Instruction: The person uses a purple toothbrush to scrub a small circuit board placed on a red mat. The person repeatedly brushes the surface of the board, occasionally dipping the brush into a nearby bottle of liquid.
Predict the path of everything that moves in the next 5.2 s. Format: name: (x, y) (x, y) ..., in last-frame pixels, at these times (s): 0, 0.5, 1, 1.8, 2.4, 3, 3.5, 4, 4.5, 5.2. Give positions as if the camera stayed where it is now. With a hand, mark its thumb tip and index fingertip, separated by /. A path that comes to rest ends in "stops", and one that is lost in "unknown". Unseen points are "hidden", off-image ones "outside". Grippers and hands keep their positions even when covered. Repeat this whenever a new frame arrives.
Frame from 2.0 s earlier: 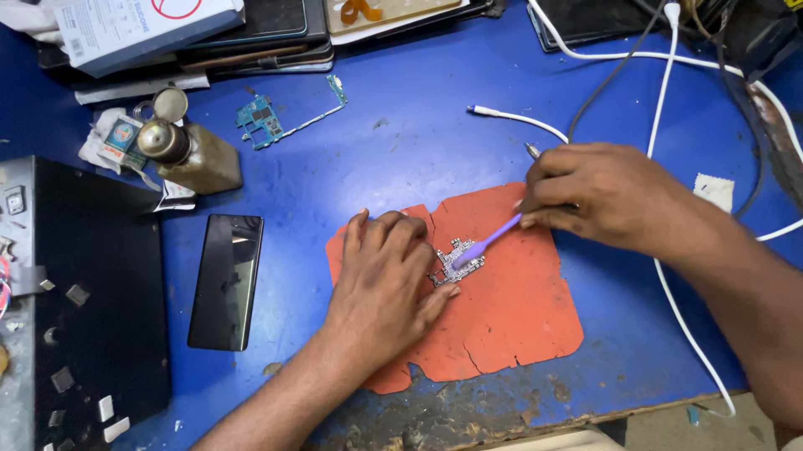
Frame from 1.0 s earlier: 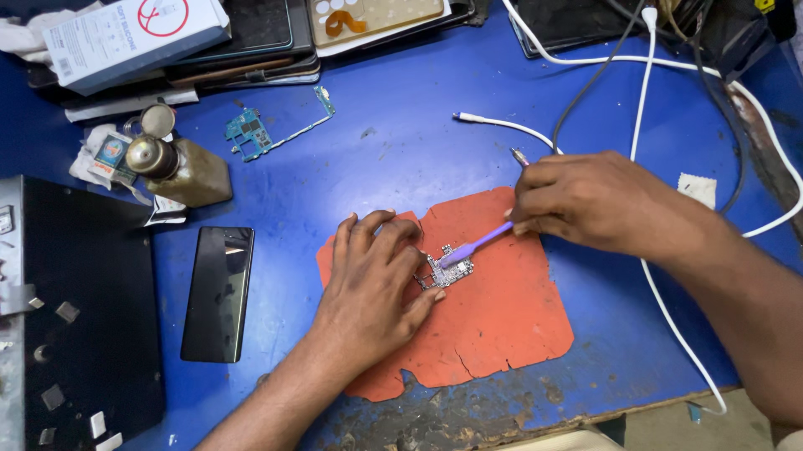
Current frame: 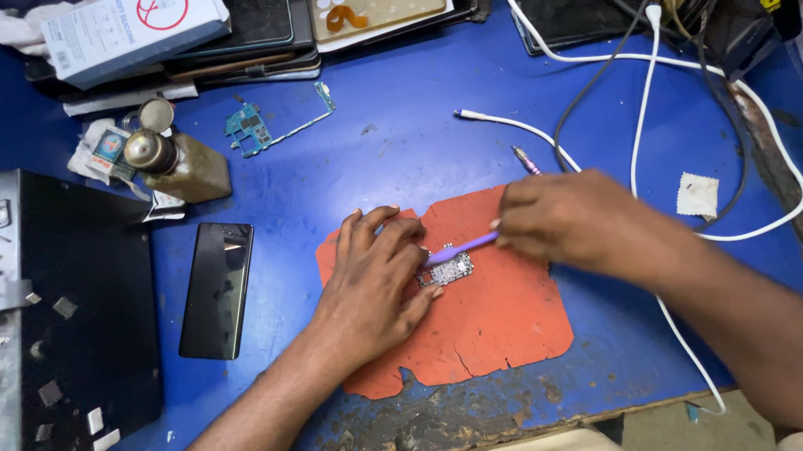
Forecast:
purple toothbrush: (463, 248) (477, 244) (460, 254) (484, 250) (488, 259) (482, 266) (453, 278) (479, 255) (460, 260) (481, 252)
left hand: (435, 295)/(419, 261) (433, 293)/(420, 261) (433, 292)/(421, 258) (432, 293)/(422, 256) (431, 294)/(422, 256) (416, 303)/(421, 259) (418, 300)/(423, 259) (420, 292)/(424, 259) stops
right hand: (515, 245)/(500, 235) (517, 245)/(508, 231) (516, 250)/(514, 234) (518, 250)/(514, 232) (522, 258)/(514, 243) (522, 267)/(523, 261) (513, 279)/(502, 262) (514, 257)/(510, 243) (516, 260)/(498, 246) (522, 254)/(514, 241)

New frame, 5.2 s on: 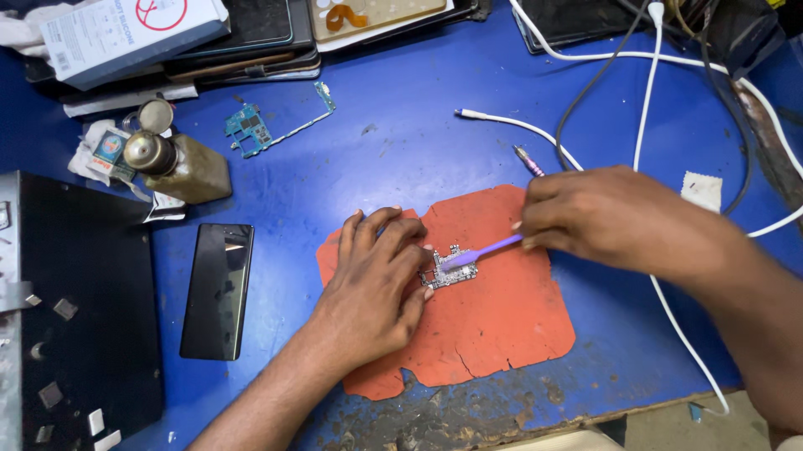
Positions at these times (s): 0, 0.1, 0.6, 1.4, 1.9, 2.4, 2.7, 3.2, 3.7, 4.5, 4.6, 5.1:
purple toothbrush: (482, 252) (471, 254) (469, 260) (475, 255) (483, 256) (464, 261) (467, 261) (494, 256) (464, 270) (485, 267) (470, 275) (477, 262)
right hand: (523, 254)/(515, 241) (517, 257)/(508, 240) (527, 261)/(508, 245) (528, 252)/(517, 245) (524, 261)/(512, 246) (535, 258)/(516, 245) (528, 262)/(510, 247) (533, 256)/(519, 247) (531, 270)/(520, 255) (536, 264)/(519, 253) (537, 274)/(528, 258) (529, 264)/(518, 251)

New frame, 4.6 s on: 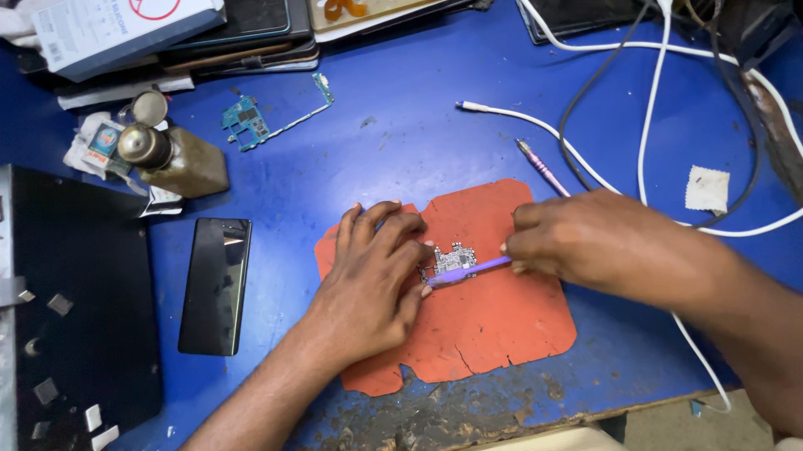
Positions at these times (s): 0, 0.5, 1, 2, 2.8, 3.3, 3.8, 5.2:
purple toothbrush: (470, 271) (477, 258) (483, 250) (490, 245) (466, 260) (479, 248) (482, 253) (472, 255)
right hand: (538, 270)/(529, 254) (530, 259)/(519, 246) (535, 254)/(525, 248) (533, 248)/(520, 233) (535, 263)/(519, 251) (526, 250)/(521, 240) (532, 256)/(517, 247) (543, 253)/(532, 241)

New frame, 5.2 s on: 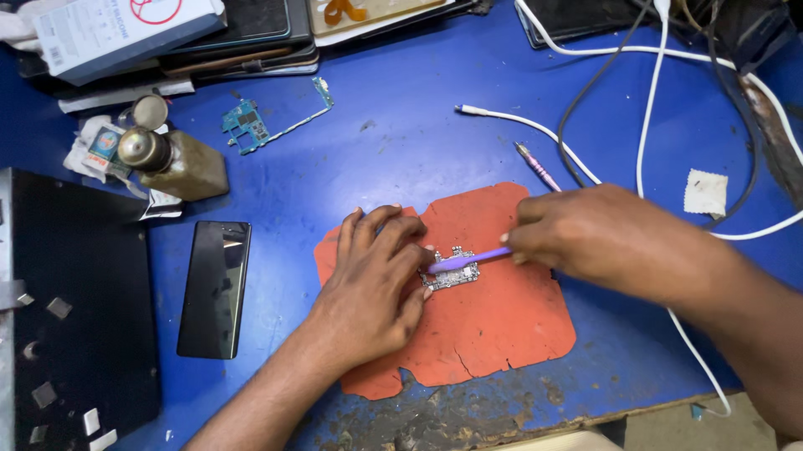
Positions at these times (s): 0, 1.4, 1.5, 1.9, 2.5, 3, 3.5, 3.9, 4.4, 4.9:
purple toothbrush: (472, 259) (476, 269) (455, 278) (472, 277) (467, 266) (468, 262) (484, 253) (501, 221) (497, 205) (500, 216)
left hand: (421, 293)/(427, 261) (428, 297)/(426, 258) (429, 296)/(427, 259) (421, 295)/(428, 258) (424, 293)/(427, 258) (423, 293)/(426, 259) (424, 292)/(427, 259) (423, 294)/(427, 262) (424, 292)/(428, 261) (406, 290)/(443, 246)
right hand: (542, 257)/(532, 244) (522, 273)/(520, 268) (530, 278)/(513, 267) (546, 280)/(533, 269) (538, 266)/(522, 256) (536, 264)/(518, 248) (528, 251)/(520, 242) (553, 222)/(539, 200) (545, 188)/(534, 168) (537, 205)/(533, 179)

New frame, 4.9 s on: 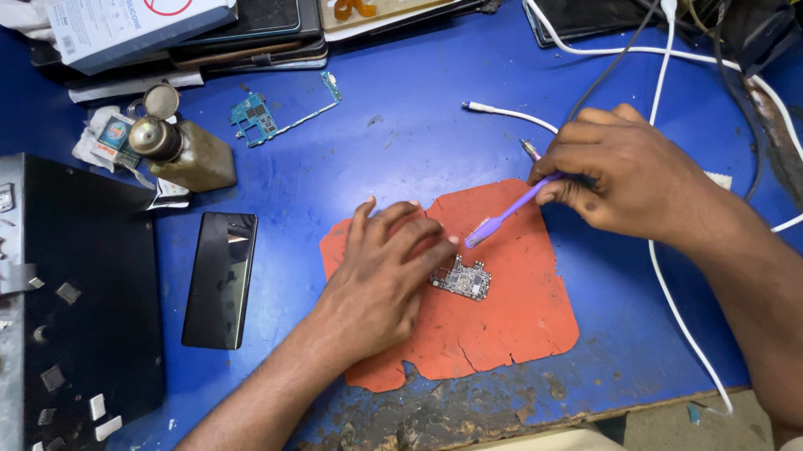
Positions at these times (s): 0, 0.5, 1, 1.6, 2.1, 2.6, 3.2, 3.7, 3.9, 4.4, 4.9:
purple toothbrush: (506, 214) (505, 215) (506, 224) (504, 234) (481, 277) (482, 262) (476, 262) (471, 260) (459, 278) (461, 268) (469, 257)
left hand: (411, 286)/(449, 243) (482, 313)/(445, 241) (471, 306)/(465, 253) (456, 328)/(462, 254) (425, 314)/(458, 252) (423, 311)/(460, 256) (420, 305)/(458, 256) (417, 301)/(456, 254) stops
right hand: (543, 204)/(539, 178) (537, 210)/(532, 182) (536, 219)/(536, 186) (531, 225)/(532, 195) (505, 259)/(499, 234) (506, 245)/(511, 233) (510, 244)/(509, 236) (504, 246)/(499, 241) (504, 250)/(500, 243) (505, 244)/(499, 236) (495, 244)/(502, 235)

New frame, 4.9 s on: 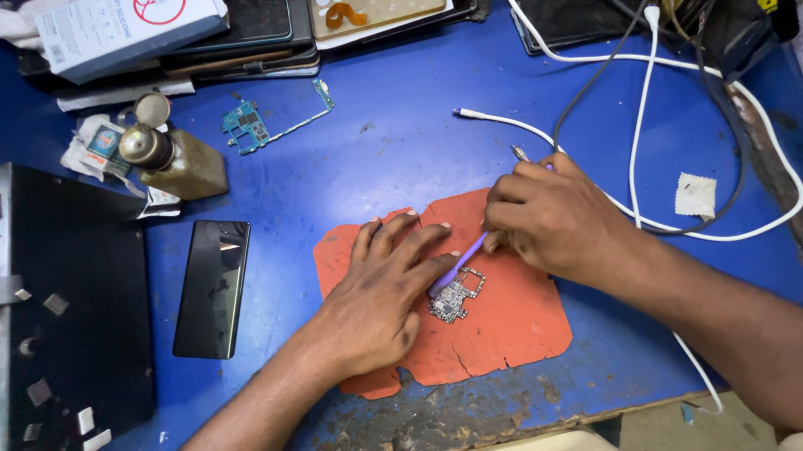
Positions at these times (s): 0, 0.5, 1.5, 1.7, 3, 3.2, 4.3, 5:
purple toothbrush: (462, 262) (451, 279) (469, 262) (458, 288) (479, 275) (469, 297) (467, 262) (457, 278)
right hand: (488, 248)/(494, 239) (499, 258)/(492, 250) (500, 247)/(497, 239) (503, 261)/(501, 253) (513, 259)/(505, 255) (508, 262)/(504, 256) (500, 236)/(494, 239) (519, 236)/(496, 243)

